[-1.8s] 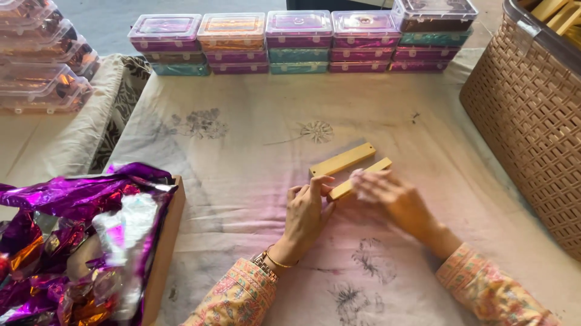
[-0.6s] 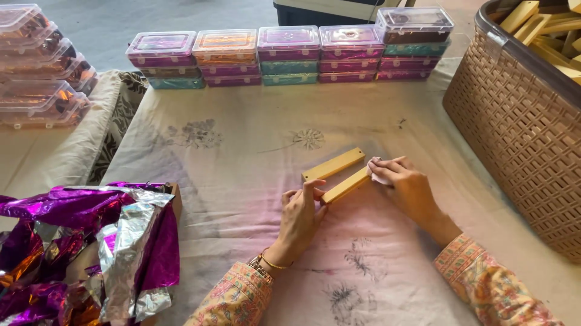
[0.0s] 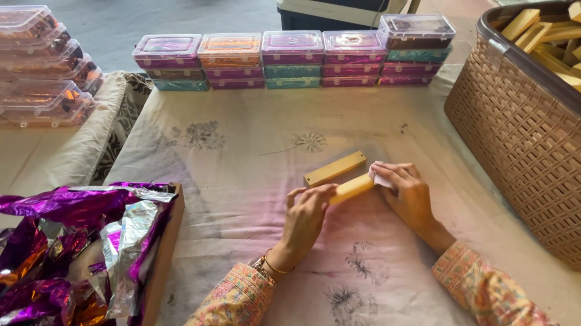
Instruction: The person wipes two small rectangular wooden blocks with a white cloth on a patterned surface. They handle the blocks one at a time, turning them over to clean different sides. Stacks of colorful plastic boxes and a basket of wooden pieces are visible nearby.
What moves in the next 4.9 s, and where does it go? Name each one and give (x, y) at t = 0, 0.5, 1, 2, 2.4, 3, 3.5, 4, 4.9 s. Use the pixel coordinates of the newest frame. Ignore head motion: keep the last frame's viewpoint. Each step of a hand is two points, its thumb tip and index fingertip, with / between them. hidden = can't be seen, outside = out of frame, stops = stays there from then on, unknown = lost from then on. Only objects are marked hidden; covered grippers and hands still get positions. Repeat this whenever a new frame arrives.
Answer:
small white cloth: (379, 176) (382, 179) (346, 196) (349, 184) (334, 193) (351, 186) (348, 185) (358, 185) (369, 174)
left hand: (330, 204)/(331, 184) (338, 216)/(334, 186) (337, 218)/(329, 195) (340, 213)/(326, 197) (337, 211)/(326, 196) (335, 214)/(327, 195) (333, 204)/(321, 186) (330, 208)/(323, 184) (335, 208)/(322, 184)
right hand: (378, 186)/(372, 168) (379, 191)/(374, 179) (363, 209)/(347, 197) (362, 198)/(347, 187) (349, 211)/(336, 195) (364, 200)/(350, 186) (360, 199)/(342, 187) (361, 198)/(353, 187) (369, 186)/(359, 176)

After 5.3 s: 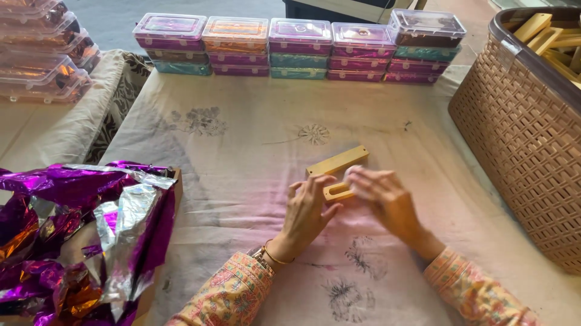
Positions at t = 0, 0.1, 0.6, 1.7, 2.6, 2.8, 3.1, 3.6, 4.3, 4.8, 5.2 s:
slotted wooden block: (354, 187) (359, 185) (355, 183) (353, 187) (355, 182) (354, 184) (354, 183) (354, 182) (352, 184) (333, 148) (303, 152)
small white cloth: (353, 176) (332, 191) (332, 192) (374, 176) (339, 189) (371, 166) (336, 203) (339, 197) (360, 173) (380, 163) (374, 169)
left hand: (338, 204)/(332, 178) (333, 203)/(326, 174) (336, 206)/(322, 176) (337, 206)/(321, 181) (334, 206)/(322, 182) (337, 206)/(322, 182) (335, 204)/(320, 182) (336, 206)/(321, 182) (336, 209)/(322, 184) (310, 171)/(300, 159) (306, 175)/(302, 157)
right hand: (362, 194)/(351, 175) (347, 207)/(334, 188) (346, 206)/(335, 191) (371, 183)/(371, 169) (353, 209)/(343, 193) (374, 181)/(366, 164) (344, 210)/(335, 192) (347, 206)/(339, 194) (367, 191)/(357, 179) (389, 175)/(379, 157) (385, 180)/(373, 163)

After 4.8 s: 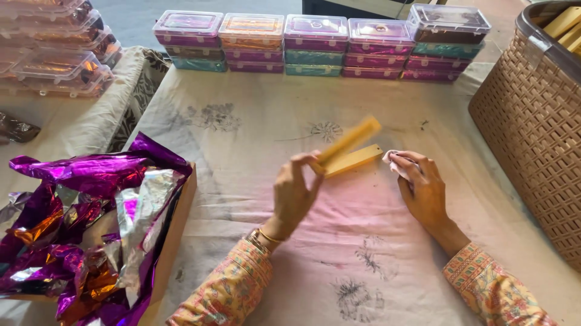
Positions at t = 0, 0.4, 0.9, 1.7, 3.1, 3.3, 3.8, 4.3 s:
slotted wooden block: (345, 145) (315, 149) stops
slotted wooden block: (351, 161) (351, 161) (356, 169) (363, 184) stops
small white cloth: (393, 162) (387, 167) (369, 176) (385, 171) (371, 182) (377, 182) (381, 180) (381, 180)
left hand: (322, 168)/(311, 156) (318, 172)/(314, 154) (355, 208)/(354, 182) (351, 211)/(341, 172) (349, 209)/(341, 172) (350, 209)/(342, 173) (350, 209)/(345, 177) (349, 210)/(345, 177)
right hand: (402, 174)/(393, 156) (397, 180)/(386, 161) (381, 189)/(371, 170) (384, 188)/(373, 173) (374, 195)/(368, 182) (377, 195)/(370, 187) (379, 193)/(374, 183) (379, 193)/(377, 181)

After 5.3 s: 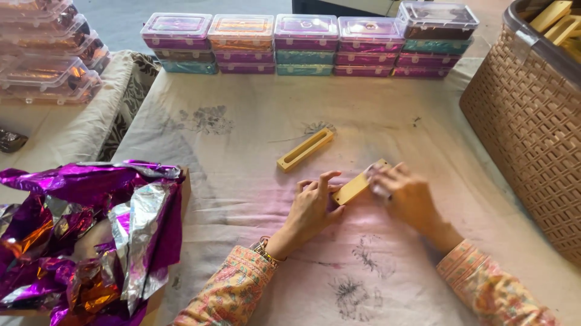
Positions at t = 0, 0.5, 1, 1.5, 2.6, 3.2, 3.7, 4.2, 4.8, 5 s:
small white cloth: (375, 177) (380, 174) (382, 169) (377, 170) (341, 191) (340, 192) (343, 190) (353, 188) (347, 191) (380, 169)
left hand: (343, 209)/(336, 172) (342, 209)/(336, 172) (343, 209)/(336, 172) (342, 208)/(336, 171) (337, 198)/(333, 171) (338, 203)/(333, 169) stops
right hand: (374, 191)/(370, 179) (375, 188)/(372, 178) (381, 182)/(372, 170) (376, 184)/(368, 170) (359, 203)/(342, 194) (354, 209)/(340, 196) (357, 205)/(343, 194) (357, 201)/(349, 186) (356, 202)/(347, 191) (378, 185)/(369, 171)

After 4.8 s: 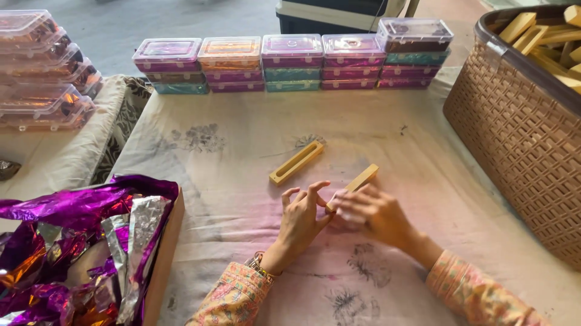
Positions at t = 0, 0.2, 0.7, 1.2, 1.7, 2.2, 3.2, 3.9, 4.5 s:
small white cloth: (340, 200) (371, 177) (377, 173) (373, 173) (370, 176) (375, 177) (368, 187) (354, 181) (333, 202)
left hand: (332, 212)/(327, 182) (332, 214)/(327, 182) (334, 214)/(328, 180) (333, 213)/(324, 177) (331, 213)/(328, 187) (337, 211)/(330, 204) (338, 214)/(332, 190) (334, 213)/(327, 185) (335, 211)/(324, 182)
right hand: (350, 211)/(340, 201) (370, 193)/(360, 180) (374, 186)/(365, 174) (373, 187)/(363, 172) (369, 188)/(361, 174) (371, 188)/(364, 174) (365, 194)/(364, 183) (360, 197)/(348, 183) (344, 210)/(332, 199)

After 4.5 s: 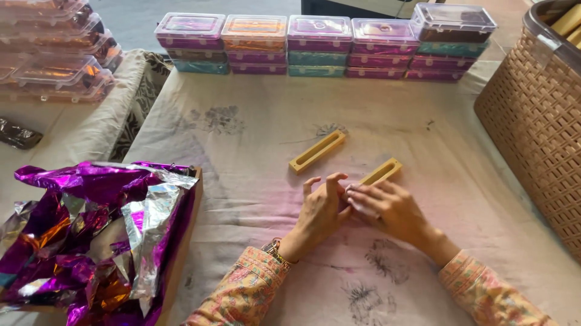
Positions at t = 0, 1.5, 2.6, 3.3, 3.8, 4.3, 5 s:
small white cloth: (352, 196) (364, 183) (390, 168) (365, 187) (358, 189) (359, 182) (378, 174)
right hand: (363, 205)/(351, 192) (372, 193)/(362, 182) (391, 178)/(382, 162) (364, 201)/(358, 189) (364, 200)/(360, 189) (369, 198)/(356, 184) (381, 186)/(373, 173)

